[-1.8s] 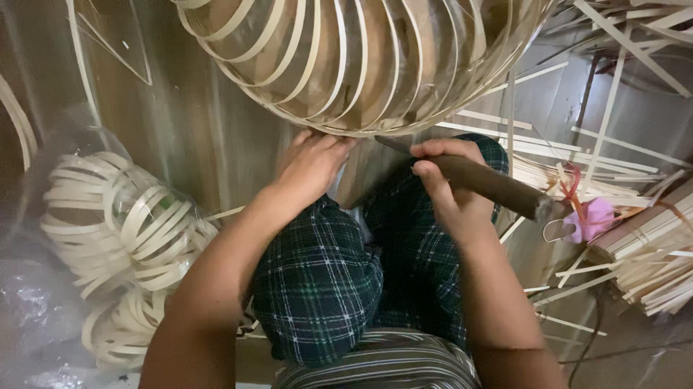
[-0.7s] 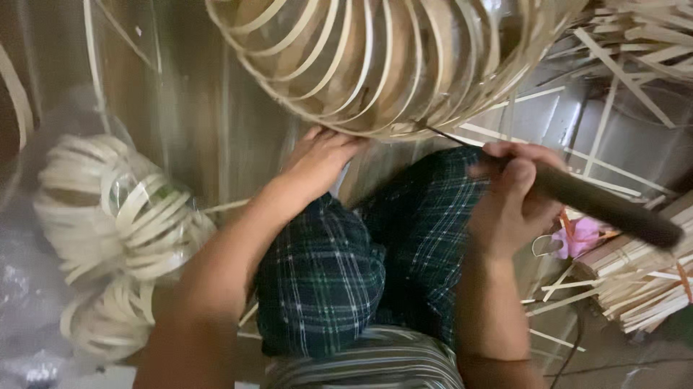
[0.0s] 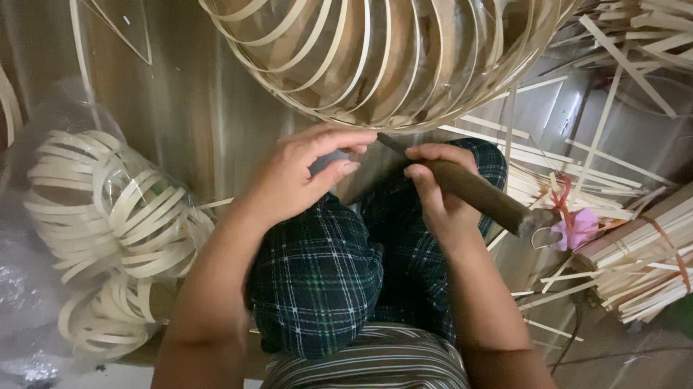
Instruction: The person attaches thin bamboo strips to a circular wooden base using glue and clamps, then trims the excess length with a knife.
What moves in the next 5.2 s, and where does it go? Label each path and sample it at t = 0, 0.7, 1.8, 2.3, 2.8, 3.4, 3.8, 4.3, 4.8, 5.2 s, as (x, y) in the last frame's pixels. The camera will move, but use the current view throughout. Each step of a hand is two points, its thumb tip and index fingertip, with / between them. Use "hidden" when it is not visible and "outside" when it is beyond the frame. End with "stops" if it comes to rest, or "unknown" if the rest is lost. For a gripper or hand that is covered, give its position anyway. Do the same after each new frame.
knife with dark wooden handle: (460, 182) (385, 186) (425, 193) (621, 170) (532, 99) (628, 208) (479, 230) (478, 230) (477, 230) hidden
round bamboo frame on wooden base: (384, 49) (384, 49) (384, 49) (384, 49) outside outside outside outside outside outside
pair of thin bamboo strips: (511, 130) (511, 130) (511, 130) (511, 130) (511, 130) (511, 130) (511, 130) (516, 154) (541, 219) (540, 166)
left hand: (353, 167)/(371, 135) (444, 182)/(468, 171) (501, 181)/(544, 156) (382, 194)/(396, 172) (354, 188)/(368, 156) (268, 142)/(260, 121) (301, 160)/(307, 145) (276, 147)/(288, 142) (209, 149)/(222, 145) (323, 141)/(319, 122)
right hand: (416, 170)/(428, 152) (417, 154)/(428, 132) (407, 162)/(435, 137) (575, 154)/(576, 153) (508, 96)/(499, 91) (588, 199)/(592, 192) (463, 240)/(471, 240) (498, 194)/(514, 187) (506, 236)/(510, 238) (534, 207)/(525, 204)

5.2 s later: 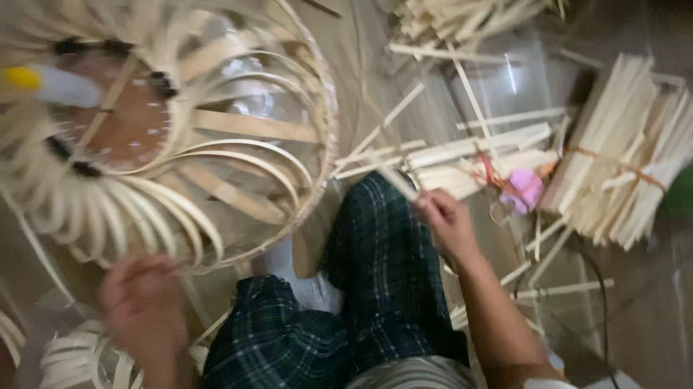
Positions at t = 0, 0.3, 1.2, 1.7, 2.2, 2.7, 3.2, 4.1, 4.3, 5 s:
round bamboo frame on wooden base: (135, 119) (171, 127) stops
pair of thin bamboo strips: (392, 175) (161, 309) outside outside outside outside outside outside outside outside
left hand: (157, 274)/(151, 259) (272, 237)/(276, 216) (201, 221)/(173, 194) (197, 221)/(166, 191) (192, 223)/(166, 193) (200, 219)/(171, 191) (202, 216)/(173, 188) (198, 215)/(169, 186) stops
right hand: (420, 206)/(414, 206) (333, 248)/(334, 249) (312, 216)/(293, 196) (294, 210)/(282, 195) (299, 212)/(284, 196) (299, 217)/(278, 200) (356, 193)/(342, 173) (307, 186)/(290, 172) (282, 179)/(260, 170) (288, 179)/(264, 170)

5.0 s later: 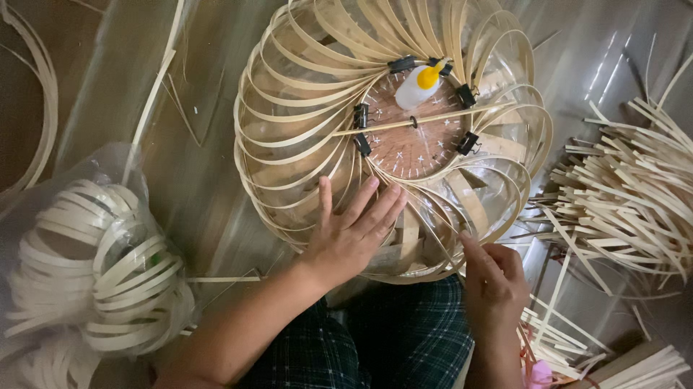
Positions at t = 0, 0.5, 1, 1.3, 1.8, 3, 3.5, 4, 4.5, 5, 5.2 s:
pair of thin bamboo strips: (435, 225) (436, 221) (435, 216) (436, 214) (403, 211) (435, 222) (486, 265) (489, 266) (494, 266) (439, 215) (433, 213)
right hand: (470, 253)/(467, 237) (470, 252)/(468, 236) (468, 251)/(468, 234) (466, 249)/(467, 233) (397, 178)/(395, 164) (433, 143)/(479, 103) (426, 221)/(425, 200) (428, 224)/(425, 200) (429, 219)/(426, 198) (449, 219)/(449, 201) (443, 220)/(445, 205)

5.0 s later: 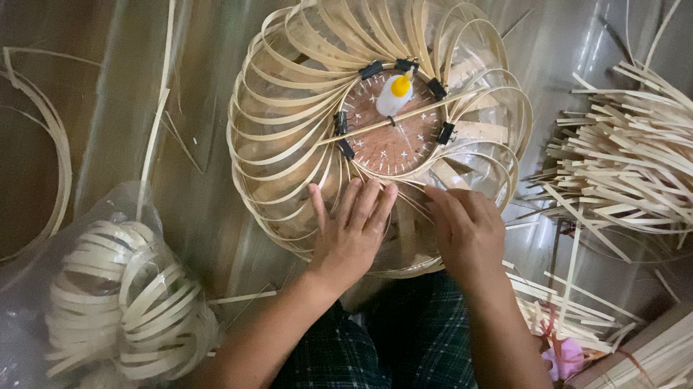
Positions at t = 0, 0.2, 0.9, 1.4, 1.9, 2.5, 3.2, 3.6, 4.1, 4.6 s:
pair of thin bamboo strips: (422, 205) (416, 204) (411, 202) (405, 200) (410, 204) (406, 201) (411, 198) stops
left hand: (382, 219)/(391, 187) (383, 221)/(391, 188) (380, 219)/(388, 189) (380, 218)/(389, 186) (380, 219)/(384, 186) (380, 221)/(382, 188) (390, 224)/(382, 186) (397, 229)/(383, 185) stops
right hand: (433, 208)/(430, 191) (427, 210)/(426, 196) (420, 213)/(422, 198) (419, 208)/(412, 191) (414, 216)/(416, 202) (412, 214)/(420, 203) (419, 210)/(427, 203) (421, 210)/(429, 203) (416, 210)/(424, 201) (421, 209)/(426, 199)

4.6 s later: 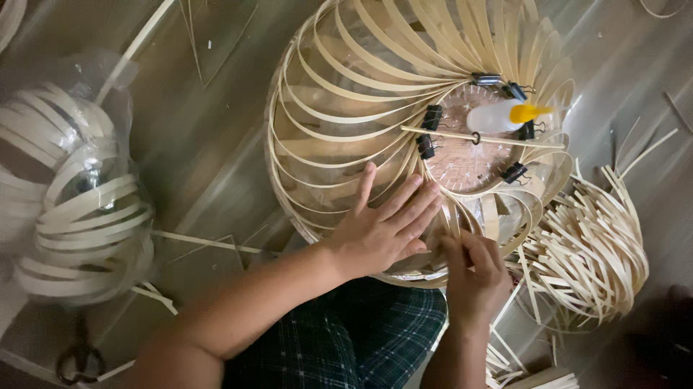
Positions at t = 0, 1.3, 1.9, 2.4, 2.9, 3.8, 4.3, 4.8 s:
pair of thin bamboo strips: (452, 220) (452, 217) (449, 218) (489, 267) (448, 232) (504, 321) stops
glue bottle with yellow nozzle: (502, 116) (502, 116) (502, 116) (502, 116) (501, 132) (456, 247) stops
left hand: (426, 249)/(439, 200) (424, 252)/(443, 200) (423, 252)/(444, 198) (421, 244)/(425, 209) (419, 256)/(440, 209) (421, 253)/(433, 204) (425, 253)/(425, 210) (421, 255)/(430, 206)
right hand: (452, 237)/(463, 231) (464, 224)/(464, 211) (463, 218)/(464, 216) (437, 180)/(448, 178) (480, 142)/(542, 121) (437, 258)/(480, 236) (431, 247)/(469, 228) (437, 247)/(474, 230)

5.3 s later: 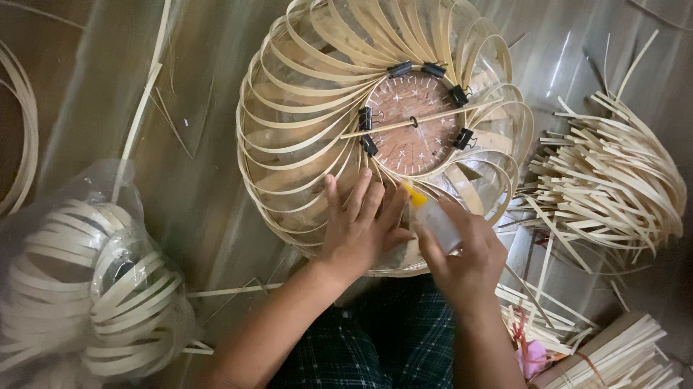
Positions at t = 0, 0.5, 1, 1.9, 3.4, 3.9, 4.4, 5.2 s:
pair of thin bamboo strips: (511, 270) (434, 211) (501, 258) (496, 254) (445, 223) (442, 223) (445, 224) (476, 250)
glue bottle with yellow nozzle: (433, 218) (436, 103) (427, 94) (437, 91) stops
black binder clip: (462, 138) hidden hidden (464, 143) (398, 166) (393, 162) (399, 165) (401, 180)
left hand: (413, 235)/(404, 187) (407, 235)/(406, 189) (403, 234)/(400, 191) (408, 236)/(411, 191) (407, 232)/(400, 190) (406, 228)/(404, 185) (407, 227)/(403, 189) (412, 244)/(415, 197)
right hand: (421, 226)/(447, 200) (425, 124)/(456, 98) (412, 109)/(448, 80) (447, 144)/(476, 149) (405, 172)/(407, 156) (401, 167)/(406, 154) (405, 176)/(418, 149) (386, 275)/(380, 261)

